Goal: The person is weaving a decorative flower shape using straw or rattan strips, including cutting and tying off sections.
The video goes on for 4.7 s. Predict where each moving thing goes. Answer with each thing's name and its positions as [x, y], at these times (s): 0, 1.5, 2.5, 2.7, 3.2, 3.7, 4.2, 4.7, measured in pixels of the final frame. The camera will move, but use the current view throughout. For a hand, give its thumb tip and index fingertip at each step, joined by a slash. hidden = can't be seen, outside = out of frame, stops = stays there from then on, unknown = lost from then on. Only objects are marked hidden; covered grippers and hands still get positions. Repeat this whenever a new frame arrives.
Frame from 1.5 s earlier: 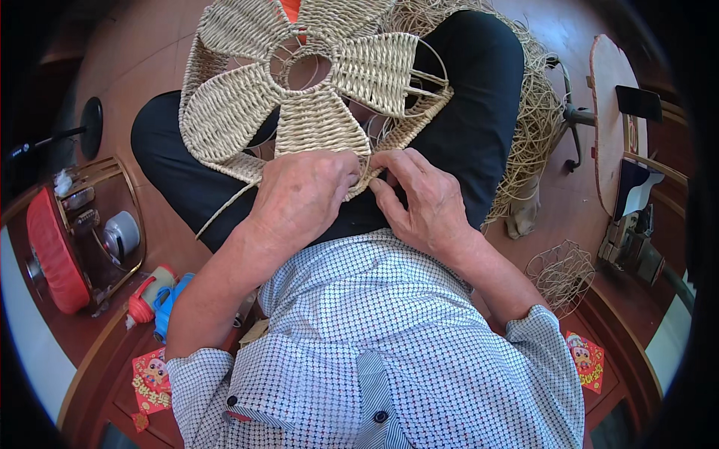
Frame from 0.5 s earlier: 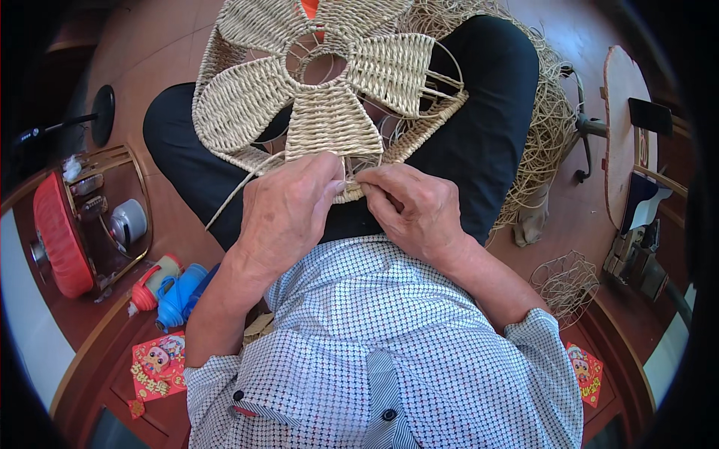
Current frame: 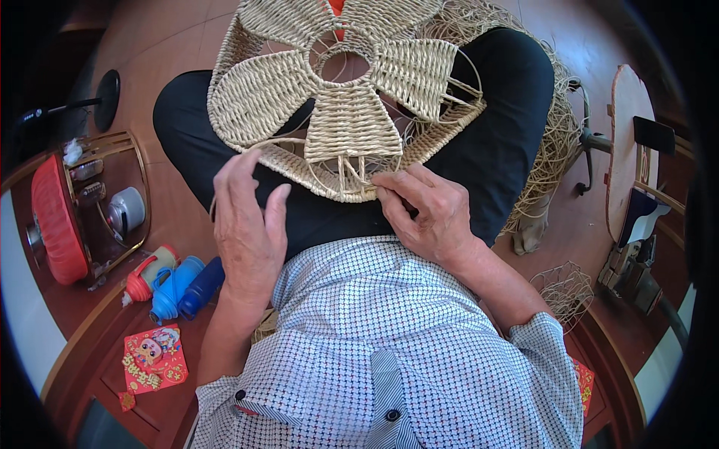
straw weaving strand: [275, 141] [305, 208] [311, 216] [315, 217] [322, 244] [287, 179] [330, 195] [314, 179]
left hand: [278, 185]/[257, 149] [269, 163]/[272, 187] [268, 181]/[273, 208] [275, 182]/[282, 209] [312, 149]/[314, 180] [246, 145]/[235, 139] [335, 221]/[339, 206] [327, 207]/[340, 183]
right hand: [387, 194]/[381, 182] [361, 201]/[360, 184] [349, 194]/[350, 189] [348, 190]/[353, 188] [335, 211]/[350, 196] [351, 180]/[359, 179] [356, 174]/[362, 169] [364, 173]/[369, 163]

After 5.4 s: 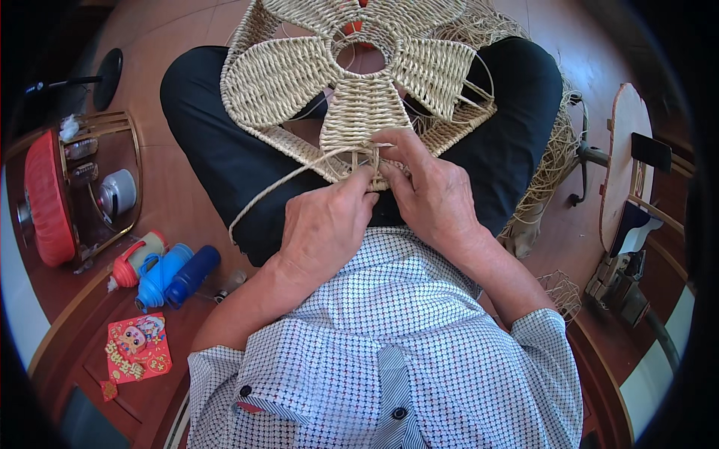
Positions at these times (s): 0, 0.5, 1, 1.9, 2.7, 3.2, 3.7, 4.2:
straw weaving strand: [301, 171] [301, 170] [306, 170] [526, 193] [501, 139] [501, 133] [499, 136] [488, 134]
left hand: [369, 205]/[364, 175] [368, 195]/[365, 166] [382, 184]/[383, 171] [398, 171]/[383, 176] stops
right hand: [390, 169]/[383, 138] [395, 169]/[402, 126] [428, 174]/[441, 150] [640, 228]/[635, 231] [431, 148]/[439, 122] [426, 148]/[435, 136] [425, 164]/[433, 144] [419, 160]/[423, 135]

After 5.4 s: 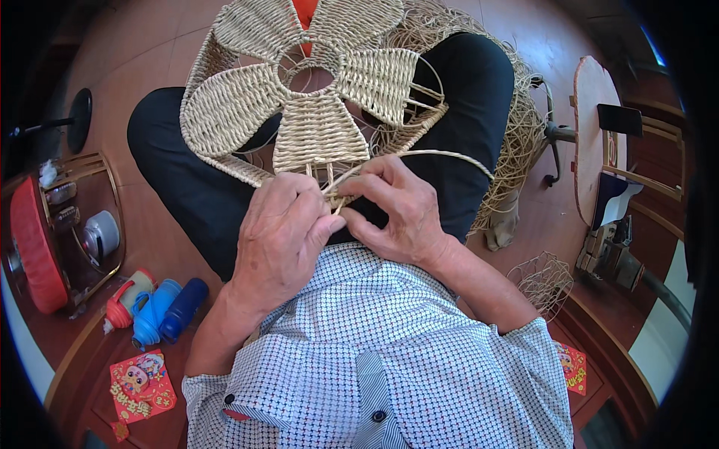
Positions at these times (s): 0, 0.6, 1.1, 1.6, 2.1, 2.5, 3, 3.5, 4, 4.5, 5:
straw weaving strand: [416, 153] [166, 197] [168, 127] [248, 140] [234, 149] [247, 141] [197, 173] [243, 149] [248, 148] [276, 189] [228, 202]
right hand: [352, 204]/[353, 188] [367, 181]/[386, 167] [369, 181]/[380, 172] [370, 180]/[376, 174] [376, 179]/[377, 176] [364, 191]/[359, 174] [340, 210]/[331, 186] [331, 209]/[328, 188] [335, 207]/[330, 190] [334, 209]/[328, 190] [309, 205]/[308, 197]

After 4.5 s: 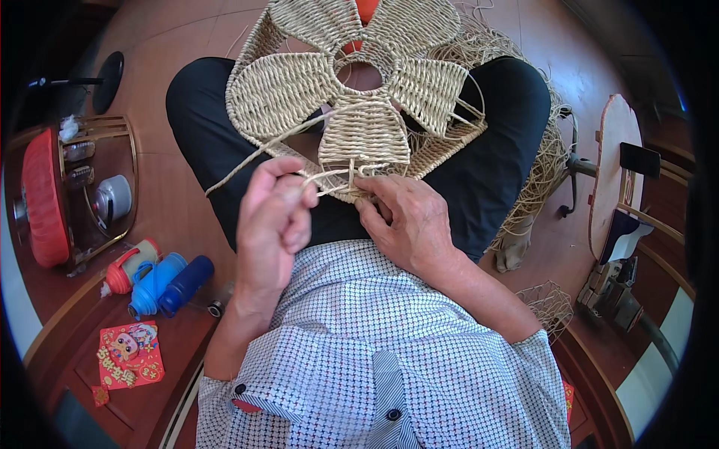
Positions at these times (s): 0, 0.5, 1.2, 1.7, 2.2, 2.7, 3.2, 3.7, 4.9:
straw weaving strand: [315, 177] [257, 184] [209, 188] [280, 175] [186, 163] [294, 184] [320, 178] [317, 175] [219, 200]
left hand: [294, 186]/[301, 166] [169, 185]/[179, 183] [108, 186]/[113, 187] [249, 181]/[246, 168] [86, 196]/[87, 198] [275, 184]/[273, 185] [311, 183]/[320, 183] [307, 184]/[310, 166] [123, 208]/[120, 194]
right hand: [366, 206]/[363, 187] [343, 198]/[344, 190] [331, 195]/[342, 195] [332, 194]/[343, 194] [330, 190]/[341, 190] [334, 186]/[342, 187] [341, 183]/[345, 177] [349, 186]/[354, 183] [334, 184]/[340, 184]

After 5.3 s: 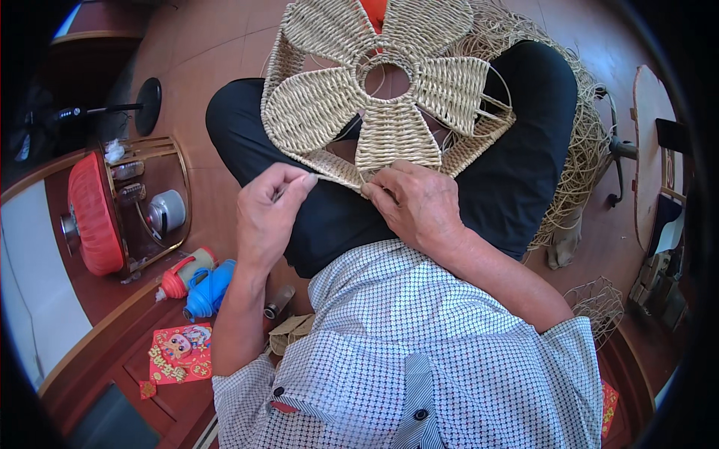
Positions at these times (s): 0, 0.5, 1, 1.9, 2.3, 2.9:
straw weaving strand: [328, 178] [361, 182] [357, 174] [421, 142] [371, 150] [360, 171]
left hand: [309, 178]/[311, 183] [353, 190]/[363, 190] [336, 189]/[339, 175] [394, 188]/[396, 180] [403, 200]/[399, 185] [407, 206]/[401, 184]
right hand: [373, 189]/[382, 190] [379, 186]/[385, 182] [391, 188]/[396, 189] [443, 184]/[450, 167] [421, 180]/[428, 167] [432, 185]/[448, 170]

